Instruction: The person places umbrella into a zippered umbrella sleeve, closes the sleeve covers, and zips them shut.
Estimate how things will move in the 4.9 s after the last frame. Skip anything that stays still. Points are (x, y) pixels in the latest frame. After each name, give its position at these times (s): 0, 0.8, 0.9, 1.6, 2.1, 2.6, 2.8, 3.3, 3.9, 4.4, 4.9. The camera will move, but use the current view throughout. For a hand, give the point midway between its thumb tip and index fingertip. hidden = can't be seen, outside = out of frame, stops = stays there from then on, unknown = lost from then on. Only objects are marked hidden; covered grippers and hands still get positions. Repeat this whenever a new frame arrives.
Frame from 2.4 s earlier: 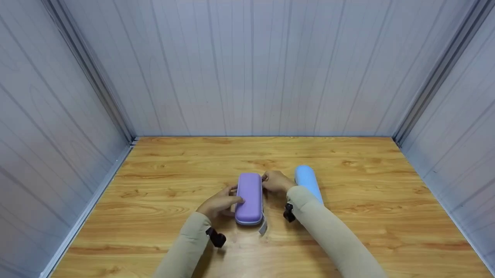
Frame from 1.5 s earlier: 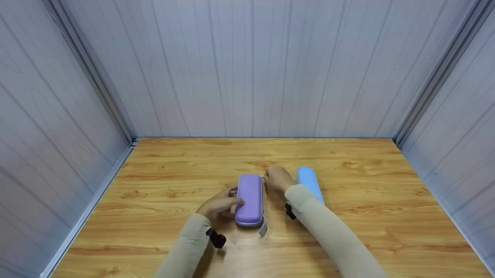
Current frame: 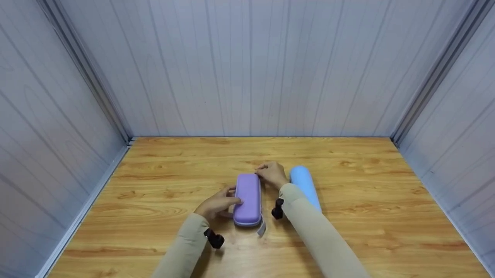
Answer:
right hand: (253, 169) (248, 168) (247, 168) (243, 168) (241, 168) (241, 169) (239, 172) (249, 172) (249, 184) stops

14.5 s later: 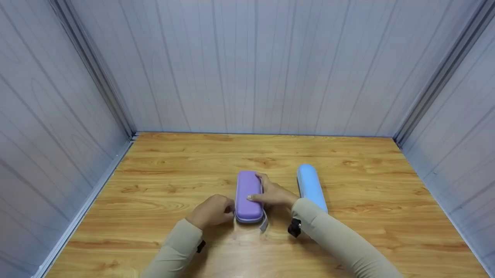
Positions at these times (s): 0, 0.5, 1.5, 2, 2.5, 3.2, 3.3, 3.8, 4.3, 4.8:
left hand: (229, 213) (228, 218) (231, 224) (231, 224) (236, 226) (244, 228) (245, 228) (242, 212) (237, 190) (240, 185)

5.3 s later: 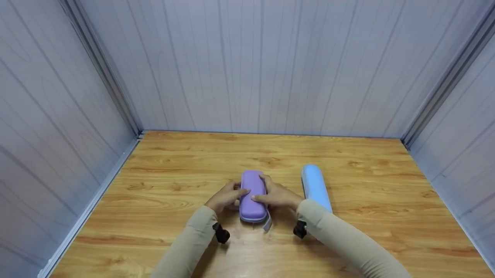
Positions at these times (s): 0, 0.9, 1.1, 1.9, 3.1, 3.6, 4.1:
right hand: (254, 183) (251, 212) (249, 219) (251, 220) (253, 221) (260, 220) (263, 218)

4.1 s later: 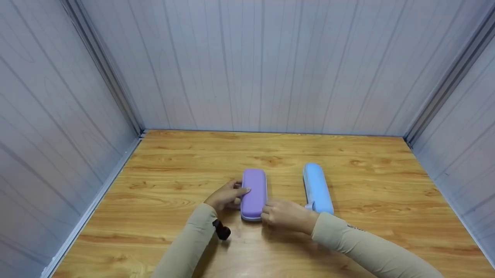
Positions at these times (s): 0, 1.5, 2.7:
right hand: (265, 216) (267, 209) (293, 192)

